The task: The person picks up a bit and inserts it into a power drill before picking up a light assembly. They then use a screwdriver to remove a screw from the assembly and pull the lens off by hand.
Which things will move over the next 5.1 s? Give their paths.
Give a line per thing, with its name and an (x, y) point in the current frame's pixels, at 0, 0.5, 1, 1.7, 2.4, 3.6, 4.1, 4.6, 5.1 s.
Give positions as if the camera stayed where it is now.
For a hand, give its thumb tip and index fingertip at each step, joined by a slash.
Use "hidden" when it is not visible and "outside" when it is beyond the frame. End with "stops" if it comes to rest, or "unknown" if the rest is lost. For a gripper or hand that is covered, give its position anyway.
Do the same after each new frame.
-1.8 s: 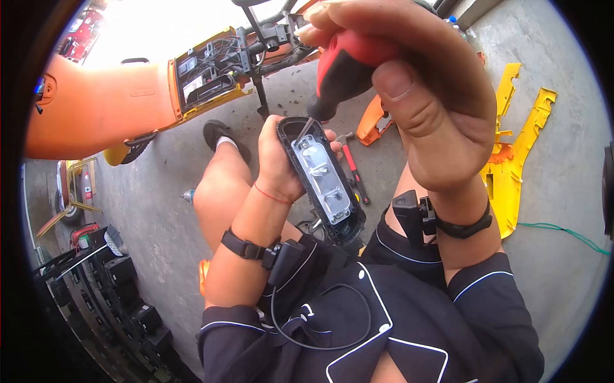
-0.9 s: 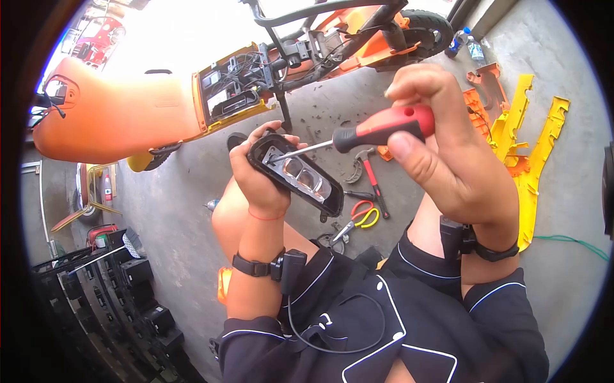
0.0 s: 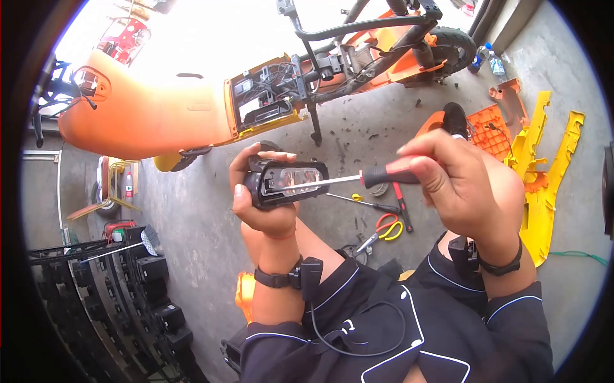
black headlight assembly: (288, 183) (284, 178) (289, 181) (298, 188) (309, 192) (307, 183) (307, 184) (304, 193) (313, 203)
red and black screwdriver: (369, 177) (372, 171) (374, 180) (379, 199) (416, 199) (397, 188) (394, 192) (388, 208) (380, 209)
left hand: (239, 188)/(257, 144) (232, 184)/(253, 139) (241, 182)/(263, 140) (255, 187)/(277, 148) (250, 177)/(288, 141) (270, 171)/(295, 137) (268, 166)/(294, 137) (274, 180)/(301, 152) (280, 167)/(309, 157)
right hand: (412, 173)/(411, 151) (403, 183)/(406, 150) (418, 184)/(413, 165) (417, 188)/(414, 208) (449, 210)/(452, 188) (436, 182)/(423, 184) (427, 210)/(417, 188) (409, 211)/(396, 225) (400, 221)/(391, 195)

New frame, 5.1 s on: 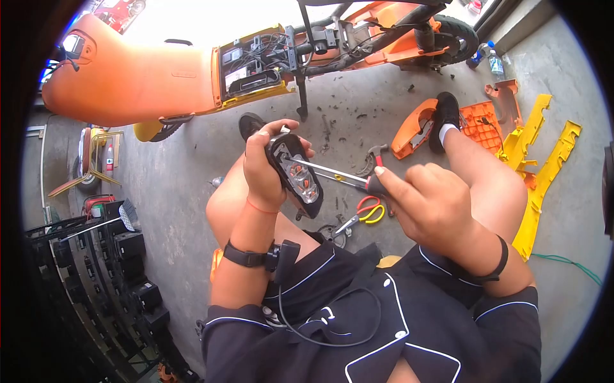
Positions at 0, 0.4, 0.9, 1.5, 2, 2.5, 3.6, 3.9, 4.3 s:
black headlight assembly: (296, 174) (291, 161) (313, 174) (353, 178) (363, 175) (360, 174) (358, 171) (356, 172) (353, 171)
red and black screwdriver: (370, 184) (376, 186) (393, 174) (428, 124) (435, 111) (427, 112) (427, 109) (428, 112) (430, 115)
left hand: (262, 132)/(295, 124) (255, 129)/(287, 112) (282, 124)/(316, 122) (322, 118)/(355, 120) (335, 114)/(368, 117) (330, 114)/(364, 116) (327, 112)/(361, 113) (326, 112)/(362, 112) (322, 111)/(357, 111)
right hand: (392, 200)/(385, 169) (411, 189)/(381, 202) (416, 190)/(415, 153) (449, 159)/(471, 66) (494, 132)/(493, 57) (471, 144)/(478, 61) (472, 133)/(480, 57) (472, 172)/(489, 59) (489, 155)/(494, 49)

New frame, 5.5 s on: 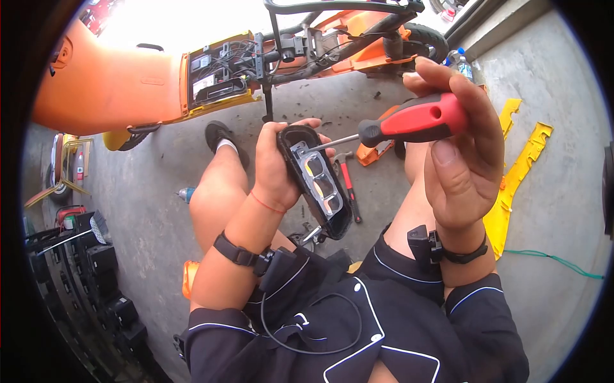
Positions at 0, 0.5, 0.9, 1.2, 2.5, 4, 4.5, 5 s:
black headlight assembly: (316, 181) (316, 181) (318, 182) (319, 182) (277, 159) (275, 156) (276, 165) (279, 161)
red and black screwdriver: (388, 128) (392, 125) (392, 117) (397, 121) (417, 147) (381, 155) (367, 178) (365, 157)
left hand: (284, 123)/(318, 123) (287, 124)/(321, 124) (287, 124)/(321, 124) (288, 123)/(322, 125) (214, 118)/(256, 95) (217, 119)/(253, 98) (219, 126)/(254, 107) (226, 124)/(259, 105)
right hand: (443, 170)/(450, 68) (441, 156)/(451, 67) (443, 129)/(447, 63) (452, 142)/(445, 54) (471, 156)/(496, 77) (392, 170)/(454, 92) (420, 232)/(437, 123) (424, 211)/(422, 99)

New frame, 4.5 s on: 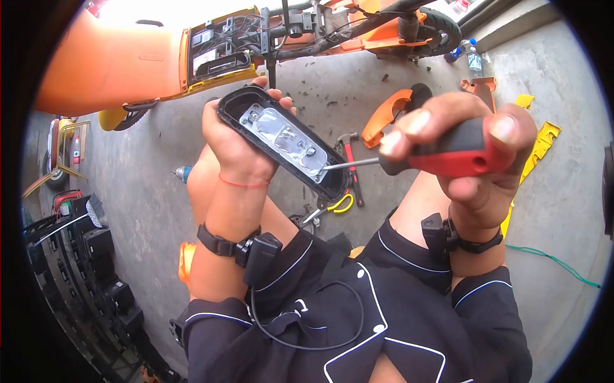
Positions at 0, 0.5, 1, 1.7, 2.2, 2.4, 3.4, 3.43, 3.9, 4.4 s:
red and black screwdriver: (413, 158) (408, 134) (417, 127) (424, 128) (423, 131) (422, 127) (426, 139) (425, 139) (421, 127) (421, 121)
right hand: (465, 225)/(498, 104) (470, 202)/(477, 76) (510, 142)/(473, 41) (489, 164)/(472, 57) (501, 148)/(489, 66) (472, 162)/(485, 67) (504, 203)/(486, 71) (503, 196)/(483, 67) (501, 161)/(471, 66) (508, 127)/(484, 49)

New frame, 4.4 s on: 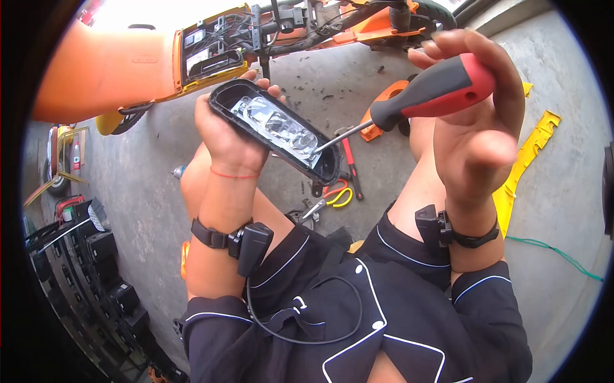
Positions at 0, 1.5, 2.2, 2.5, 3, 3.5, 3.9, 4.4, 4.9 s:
red and black screwdriver: (403, 105) (398, 89) (396, 95) (393, 91) (401, 89) (397, 89) (394, 88) (396, 89) (398, 93)
right hand: (499, 106)/(469, 26) (467, 69)/(452, 23) (499, 80)/(461, 15) (470, 77)/(455, 15) (473, 63)/(457, 9) (455, 85)/(455, 16) (465, 96)/(460, 16) (456, 75)/outside (453, 91)/(455, 15)

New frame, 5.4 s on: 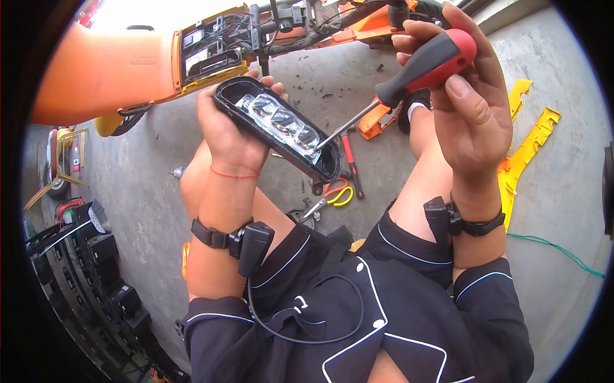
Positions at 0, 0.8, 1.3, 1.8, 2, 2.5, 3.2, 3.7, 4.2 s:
red and black screwdriver: (397, 87) (407, 90) (418, 90) (374, 138) (352, 148) (353, 144) (354, 145) (452, 117) (436, 130)
left hand: (221, 84)/(259, 70) (219, 85)/(258, 69) (220, 83)/(258, 68) (215, 86)/(254, 62) (212, 89)/(252, 61) (201, 86)/(247, 57) (209, 85)/(250, 58) (206, 85)/(247, 59) (214, 83)/(255, 60)
right hand: (463, 64)/outside (464, 90)/(462, 10) (471, 77)/(473, 17) (344, 146)/(347, 137) (332, 154)/(335, 146) (330, 148)/(334, 140) (335, 145)/(338, 137) (552, 114)/(520, 110) (557, 114)/(520, 128)

